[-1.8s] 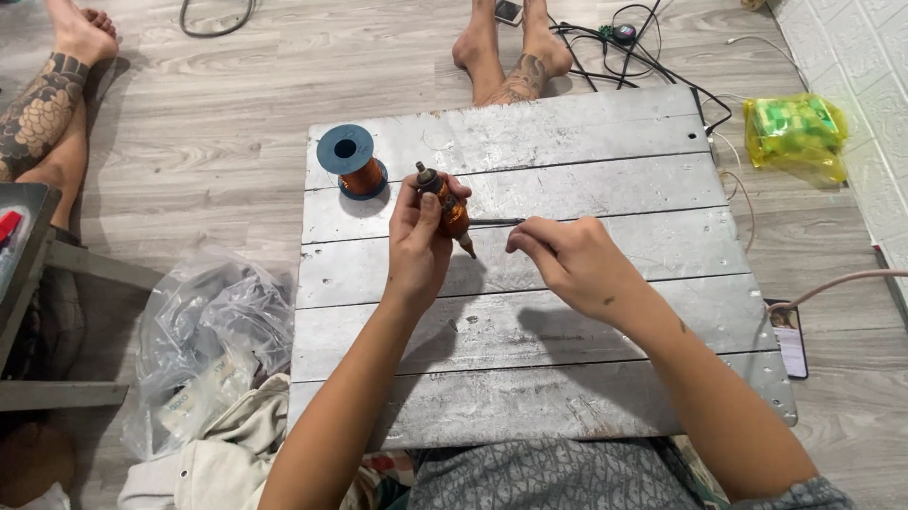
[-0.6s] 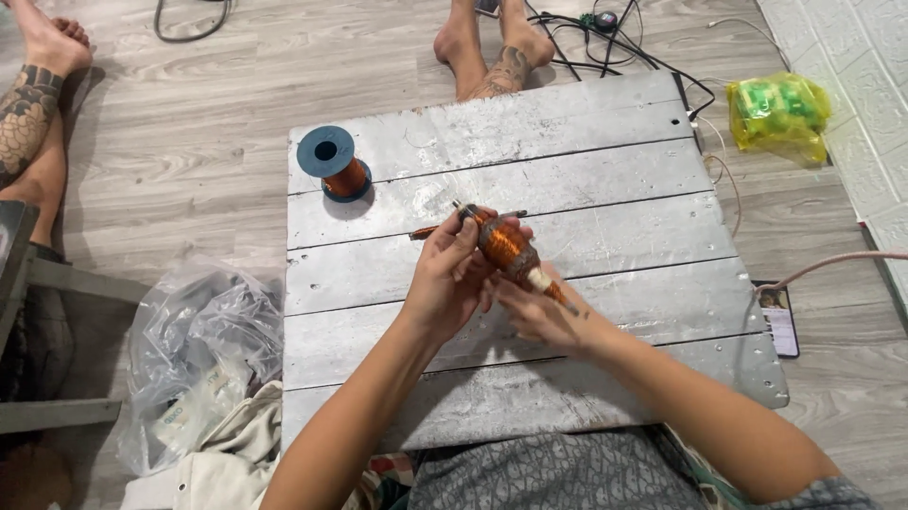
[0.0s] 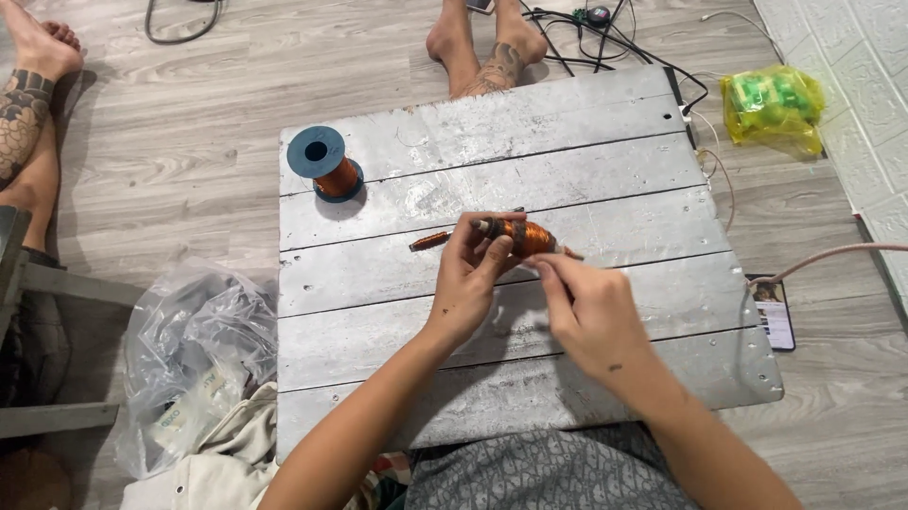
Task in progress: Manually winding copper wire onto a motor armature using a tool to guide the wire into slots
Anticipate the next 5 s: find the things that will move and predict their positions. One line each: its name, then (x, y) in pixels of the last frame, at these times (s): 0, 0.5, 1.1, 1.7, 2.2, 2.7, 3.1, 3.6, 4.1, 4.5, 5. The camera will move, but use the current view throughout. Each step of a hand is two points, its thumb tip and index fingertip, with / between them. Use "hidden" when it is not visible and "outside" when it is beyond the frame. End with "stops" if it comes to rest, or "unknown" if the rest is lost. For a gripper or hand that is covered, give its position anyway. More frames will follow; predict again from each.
copper-wound motor armature: (528, 238) (539, 265) (532, 236) (545, 267) (542, 268) (528, 224) (539, 257) (540, 264) (531, 227) (545, 279) (538, 286)
left hand: (512, 236)/(514, 216) (513, 240)/(524, 228) (516, 231)/(517, 214) (516, 242)/(530, 234) (528, 256)/(529, 244) (502, 222)/(503, 210) (512, 231)/(525, 224) (523, 249)/(527, 240) (502, 225)/(505, 212) (521, 254)/(534, 245) (528, 273)/(528, 264)
right hand: (543, 266)/(531, 274) (563, 266)/(546, 268) (551, 264)/(539, 268) (560, 275)/(556, 279) (599, 251)/(597, 264) (538, 263)/(516, 266) (546, 281)/(541, 290) (593, 252)/(594, 265) (534, 271)/(513, 284) (563, 270)/(553, 279) (606, 257)/(609, 270)

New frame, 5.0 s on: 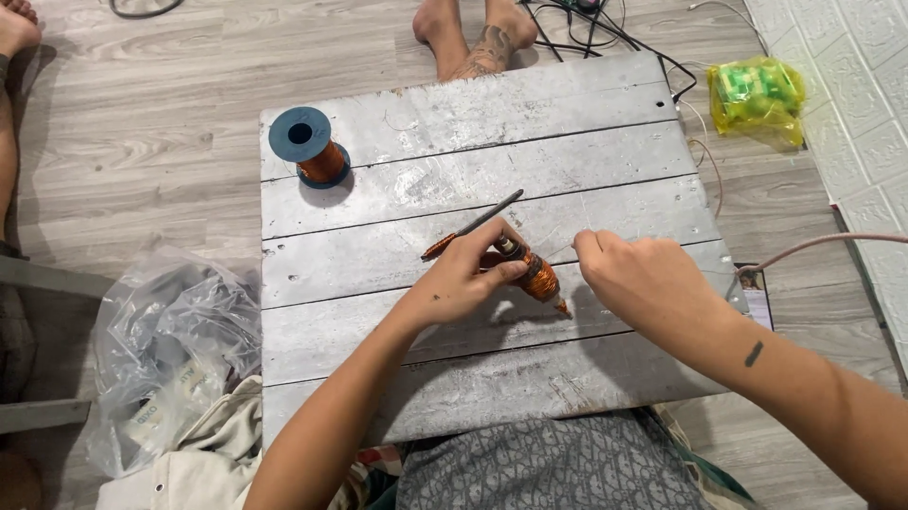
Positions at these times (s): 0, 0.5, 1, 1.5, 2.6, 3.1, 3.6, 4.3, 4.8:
copper-wound motor armature: (533, 276) (538, 222) (538, 257) (532, 281) (504, 233) (489, 200) (497, 233) (471, 195) (499, 234)
left hand: (523, 262)/(523, 254) (506, 226)/(506, 213) (509, 230)/(525, 224) (523, 267)/(523, 259) (490, 228)/(487, 218) (453, 197)/(458, 193) (473, 213)/(480, 204) (434, 194)/(440, 191) (477, 218)/(482, 207)
right hand: (601, 247)/(603, 260) (540, 270)/(523, 275) (560, 278)/(550, 285) (550, 283)/(542, 286) (547, 243)/(549, 254) (504, 261)/(489, 277) (534, 180)/(534, 183) (475, 241)/(464, 249) (530, 186)/(533, 188)

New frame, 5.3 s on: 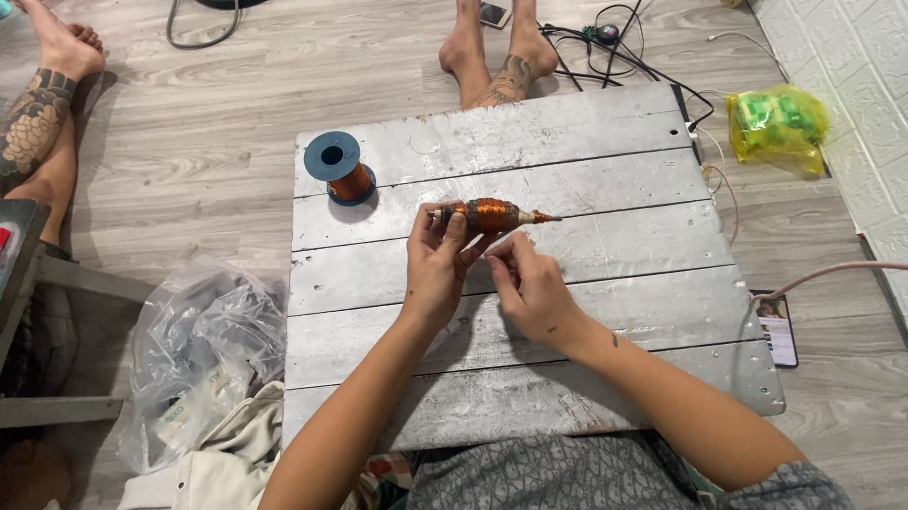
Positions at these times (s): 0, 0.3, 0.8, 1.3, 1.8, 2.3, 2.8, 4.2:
copper-wound motor armature: (491, 215) (488, 230) (502, 242) (489, 218) (503, 257) (496, 225) stops
left hand: (460, 213)/(461, 209) (456, 211)/(465, 208) (487, 228)/(486, 228) (460, 210)/(462, 213) (486, 234)/(490, 229) (472, 218)/(469, 219) (450, 211)/(455, 210) (469, 217)/(465, 219)
right hand: (491, 259)/(488, 256) (497, 256)/(490, 251) (526, 232)/(528, 230) (494, 262)/(487, 263) (534, 222)/(538, 219) (497, 252)/(494, 253) (489, 260)/(481, 252) (500, 247)/(495, 250)

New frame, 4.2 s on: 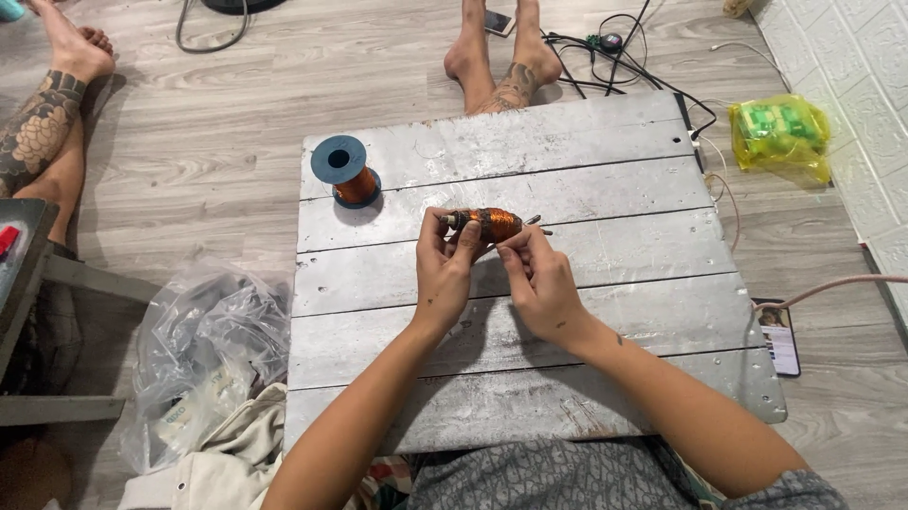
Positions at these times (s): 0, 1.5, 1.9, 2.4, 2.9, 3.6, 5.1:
copper-wound motor armature: (495, 225) (487, 254) (485, 249) (480, 243) (471, 245) (469, 263) (481, 293)
left hand: (473, 220)/(469, 222) (477, 229)/(475, 229) (474, 223)/(472, 225) (473, 219)/(467, 218) (464, 219)/(463, 211) (471, 225)/(481, 224) (483, 312)/(487, 249)
right hand: (504, 249)/(499, 252) (515, 251)/(513, 252) (511, 246)/(508, 247) (493, 258)/(494, 244) (474, 305)/(482, 242) (531, 240)/(518, 213) (501, 274)/(491, 244)

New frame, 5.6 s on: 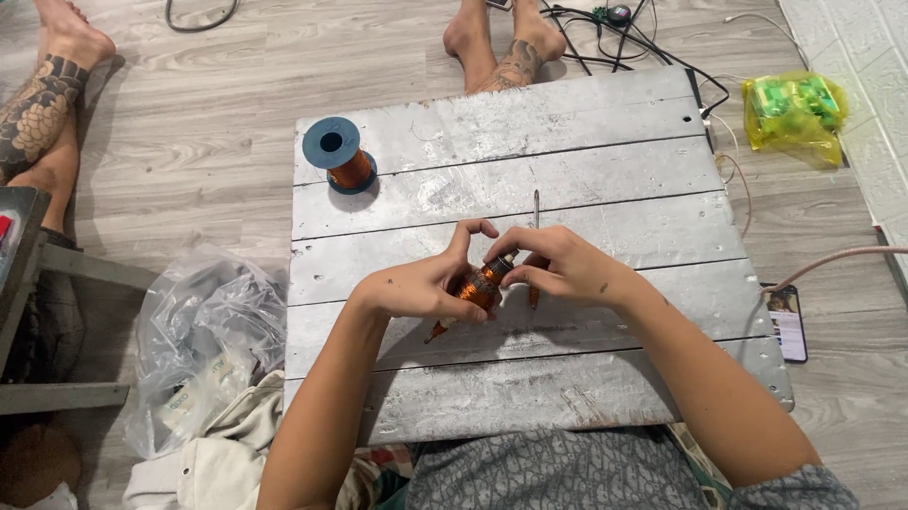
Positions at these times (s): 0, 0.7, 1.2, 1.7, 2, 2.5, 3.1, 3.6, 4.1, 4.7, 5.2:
copper-wound motor armature: (475, 292) (478, 294) (475, 265) (467, 235) (474, 234) (502, 246) (513, 265) (452, 238) (518, 303) (457, 252) (492, 279)
left hand: (481, 314)/(491, 244) (500, 333)/(506, 296) (505, 297)/(484, 293) (496, 251)/(482, 253) (487, 240)/(472, 244) (495, 239)/(483, 241) (531, 271)/(511, 259) (481, 239)/(483, 244) (531, 328)/(507, 328) (486, 273)/(475, 277) (515, 302)/(490, 310)
right hand: (503, 275)/(490, 257) (508, 287)/(488, 271) (510, 250)/(507, 220) (504, 275)/(497, 271) (495, 282)/(484, 281) (517, 255)/(508, 253) (564, 198)/(557, 198) (556, 216)/(558, 214) (512, 241)/(503, 239) (509, 252)/(500, 254) (501, 270)/(496, 270)

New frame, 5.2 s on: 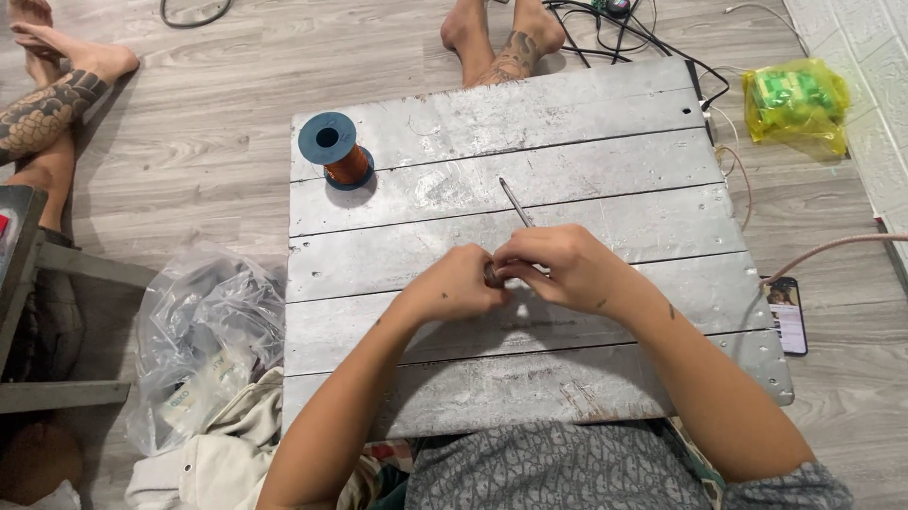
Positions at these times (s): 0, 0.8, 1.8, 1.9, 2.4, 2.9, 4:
copper-wound motor armature: (492, 273) (466, 248) (272, 215) (254, 210) (260, 215) (394, 222) (481, 280)
metal rod tool with copper-wrapped end: (524, 217) (524, 217) (604, 153) (619, 146) (639, 136) (649, 149) (649, 149)
left hand: (515, 297)/(490, 304) (485, 254)/(474, 276) (271, 181)/(285, 193) (251, 179)/(267, 190) (261, 186)/(273, 197) (426, 227)/(429, 222) (495, 300)/(482, 298)
right hand: (501, 264)/(496, 263) (527, 227)/(503, 223) (616, 149)/(616, 146) (631, 141)/(631, 139) (651, 141)/(657, 146) (557, 176)/(558, 138) (503, 252)/(500, 248)

